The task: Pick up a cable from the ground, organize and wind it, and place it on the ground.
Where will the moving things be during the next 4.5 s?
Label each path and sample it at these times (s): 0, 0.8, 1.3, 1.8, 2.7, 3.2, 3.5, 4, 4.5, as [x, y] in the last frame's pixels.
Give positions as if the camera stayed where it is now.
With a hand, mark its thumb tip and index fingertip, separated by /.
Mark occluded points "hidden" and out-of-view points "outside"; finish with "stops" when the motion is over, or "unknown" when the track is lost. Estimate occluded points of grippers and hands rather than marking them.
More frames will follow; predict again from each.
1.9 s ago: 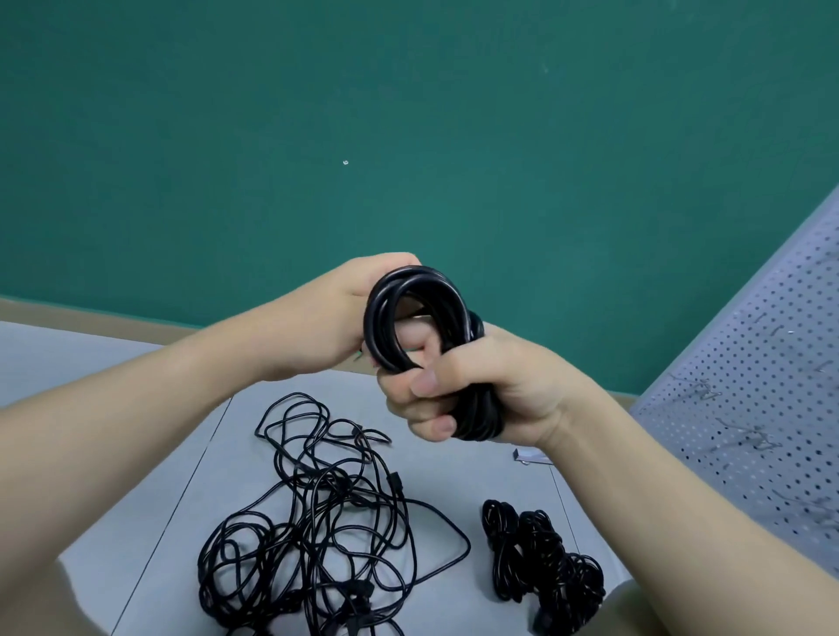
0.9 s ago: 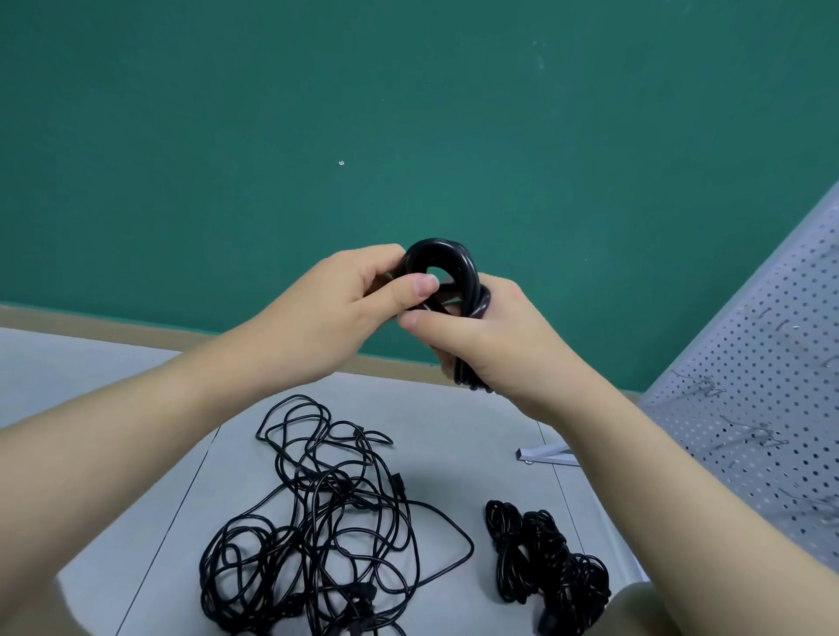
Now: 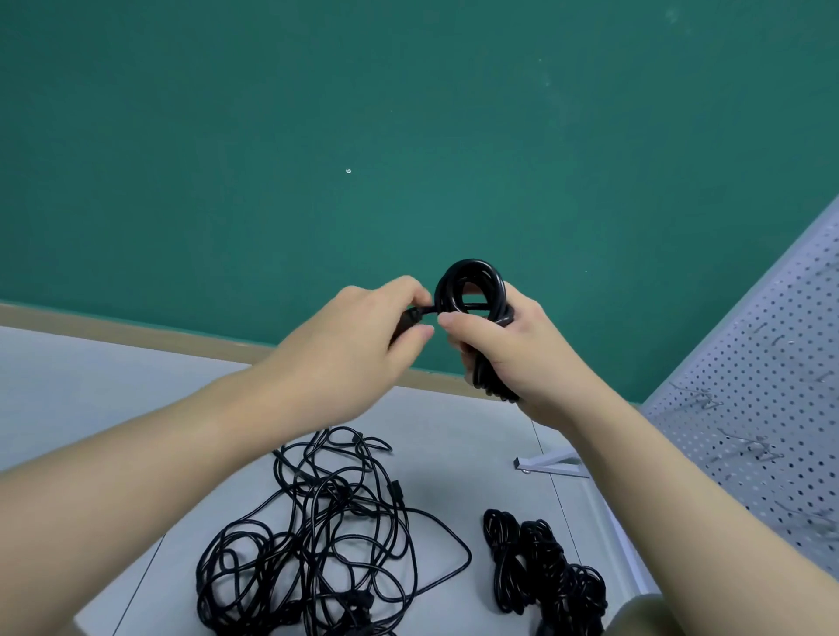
coiled black power cable: [478, 321] [476, 320] [479, 301] [486, 308] [488, 308] [463, 313] [464, 313] [473, 299] [479, 314]
left hand: [428, 321]/[427, 322] [449, 303]/[444, 314] [440, 264]/[440, 283] [443, 282]/[436, 309] [421, 243]/[426, 306] [439, 253]/[426, 306] [446, 253]/[423, 307] [451, 268]/[440, 289] [457, 279]/[431, 307]
right hand: [444, 315]/[452, 308] [433, 321]/[442, 313] [456, 277]/[451, 271] [459, 296]/[464, 294] [469, 292]/[484, 295] [451, 285]/[429, 289] [450, 278]/[434, 289] [467, 254]/[447, 282] [469, 270]/[450, 295]

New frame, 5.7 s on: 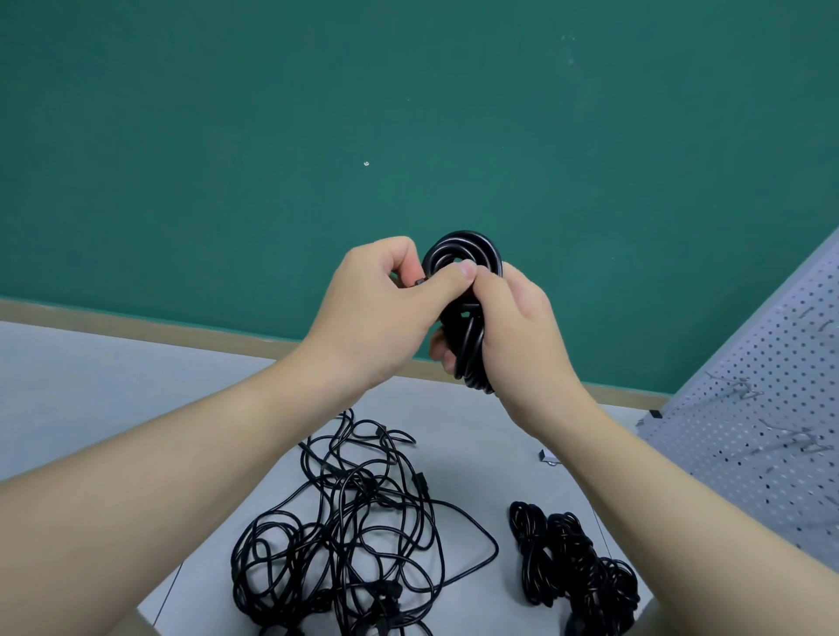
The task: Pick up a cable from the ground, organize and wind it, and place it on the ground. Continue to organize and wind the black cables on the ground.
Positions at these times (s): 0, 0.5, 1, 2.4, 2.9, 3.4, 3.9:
coiled black power cable: [464, 308] [466, 305] [472, 303] [563, 365] [601, 499] [538, 550] [544, 548]
left hand: [475, 261]/[408, 293] [477, 266]/[422, 280] [473, 274]/[452, 279] [535, 328]/[531, 349] [585, 465]/[572, 477] [518, 531]/[520, 534] [523, 529]/[525, 533]
right hand: [472, 275]/[452, 296] [478, 277]/[473, 301] [467, 286]/[457, 292] [538, 341]/[519, 349] [590, 496]/[576, 491] [533, 565]/[527, 552] [543, 548]/[546, 546]

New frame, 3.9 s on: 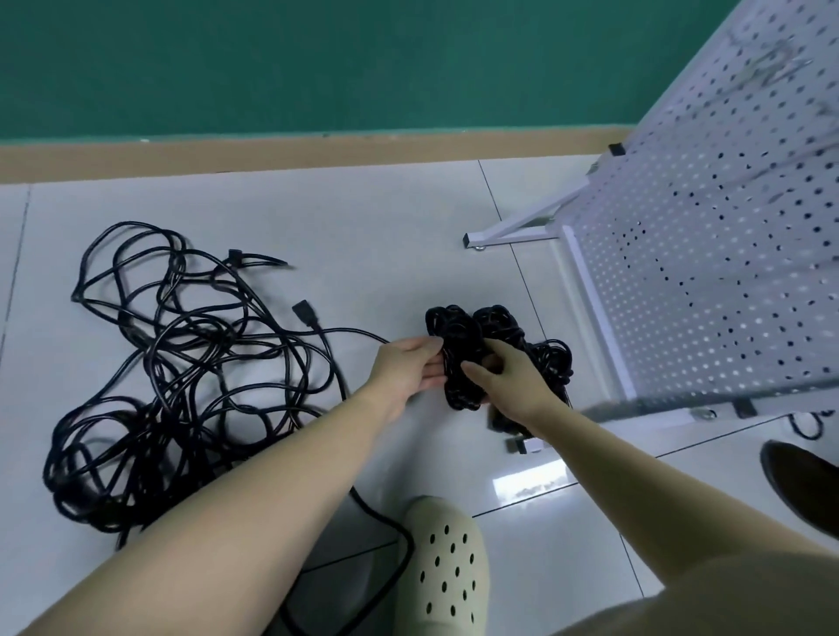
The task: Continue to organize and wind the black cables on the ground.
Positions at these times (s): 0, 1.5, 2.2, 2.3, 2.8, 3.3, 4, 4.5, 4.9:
long black power cable: hidden [337, 312] hidden hidden hidden hidden hidden outside hidden
left hand: [438, 343]/[443, 345] [348, 319]/[327, 364] unknown
right hand: [461, 363]/[467, 355] [351, 299]/[319, 307] unknown

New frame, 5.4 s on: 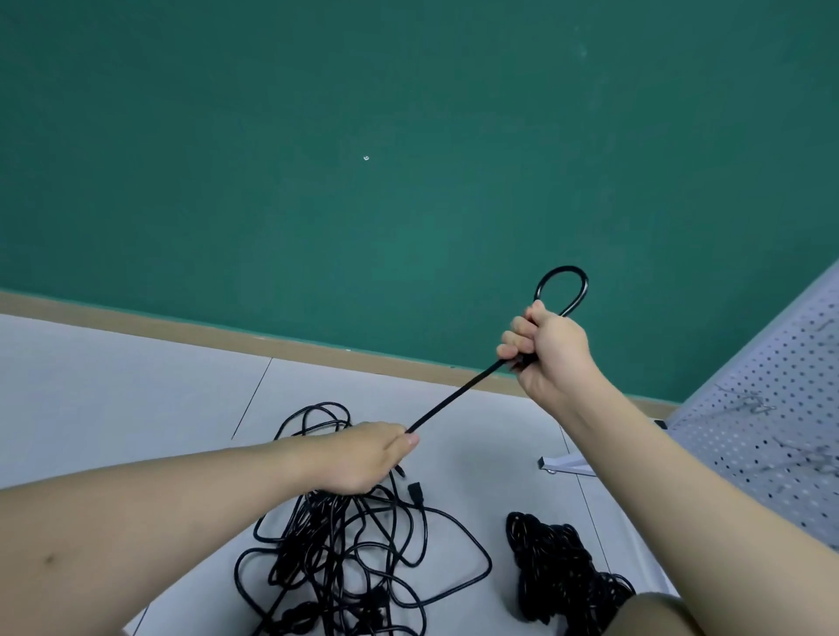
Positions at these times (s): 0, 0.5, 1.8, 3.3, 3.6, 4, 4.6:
long black power cable: [540, 328] [472, 357] [505, 318] [469, 333] [507, 317] [585, 291] [512, 320]
left hand: [417, 433]/[387, 464] [438, 335]/[403, 364] [427, 286]/[386, 341] [434, 334]/[428, 382] [422, 404]/[407, 443] [408, 394]/[369, 415] [430, 245]/[381, 290]
right hand: [532, 310]/[536, 320] [443, 307]/[436, 362] [479, 299]/[457, 336] [420, 332]/[404, 341] [472, 295]/[474, 319] [547, 258]/[542, 286] [492, 273]/[469, 311]

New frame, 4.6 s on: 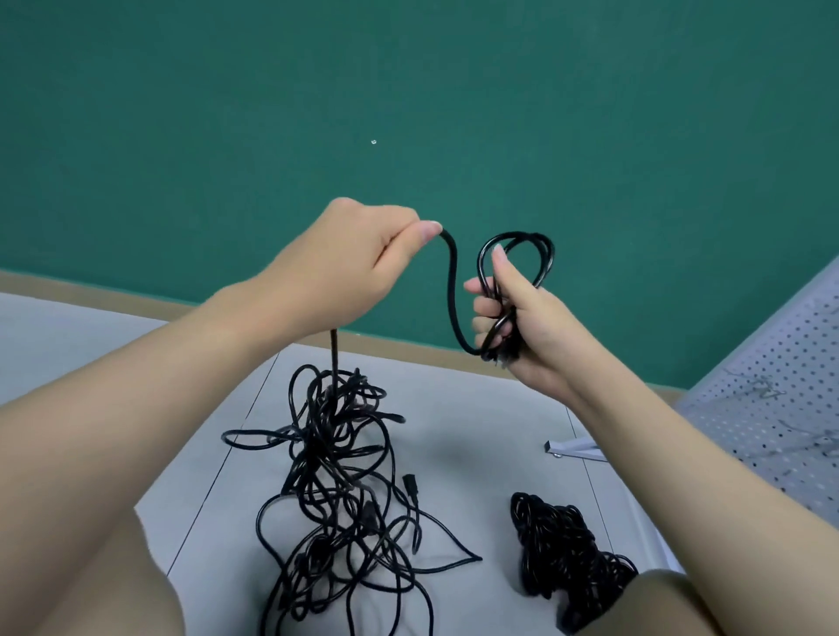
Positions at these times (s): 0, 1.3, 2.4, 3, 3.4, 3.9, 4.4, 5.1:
long black power cable: [509, 295] [508, 308] [550, 248] [561, 253] [449, 340] [485, 300] [506, 283] [570, 250]
left hand: [427, 220]/[380, 264] [407, 347]/[385, 386] [450, 332]/[427, 394] [426, 264]/[365, 298] [468, 277]/[436, 319] [407, 282]/[390, 331] [437, 304]/[408, 341] [447, 381]/[424, 421]
right hand: [490, 250]/[469, 288] [494, 335]/[484, 308] [509, 228]/[498, 248] [522, 217]/[505, 248] [395, 386]/[401, 375] [471, 347]/[431, 316] [474, 323]/[436, 287] [526, 228]/[519, 239]

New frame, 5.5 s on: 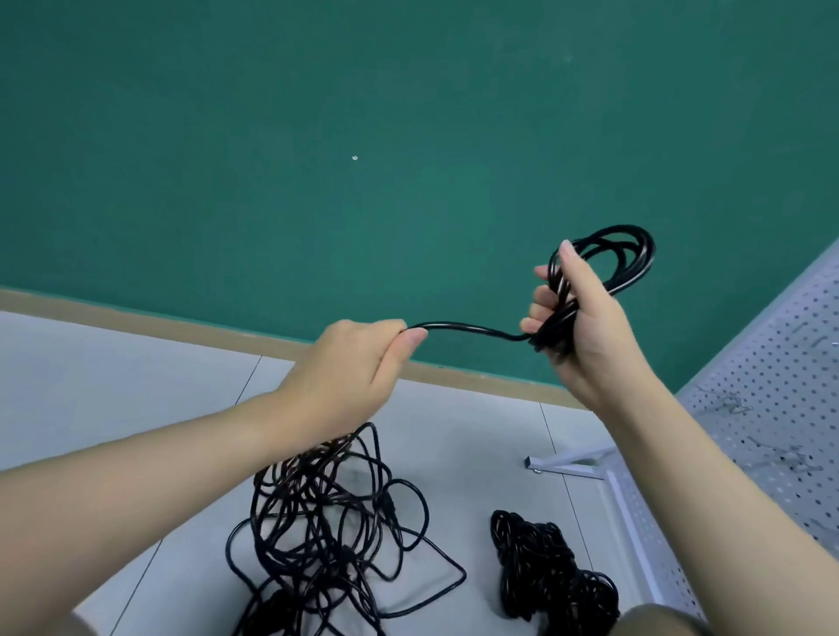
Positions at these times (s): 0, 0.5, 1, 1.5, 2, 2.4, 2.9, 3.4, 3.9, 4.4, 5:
long black power cable: [590, 282] [461, 344] [487, 326] [482, 303] [464, 307] [567, 277] [529, 302] [440, 364] [503, 322] [489, 324] [525, 286]
left hand: [418, 325]/[379, 364] [458, 299]/[398, 314] [406, 313]/[383, 384] [420, 311]/[406, 375] [433, 327]/[421, 437] [425, 352]/[402, 412] [408, 319]/[388, 359] [429, 342]/[425, 367] [408, 363]/[385, 409] [439, 338]/[414, 400] [444, 366]/[413, 422]
right hand: [557, 247]/[540, 274] [442, 396]/[398, 383] [494, 351]/[427, 338] [438, 322]/[411, 326] [413, 332]/[400, 324] [527, 260]/[518, 261] [495, 270]/[479, 297] [434, 418]/[394, 400] [508, 368]/[443, 323] [463, 354]/[420, 335] [486, 303]/[476, 274]

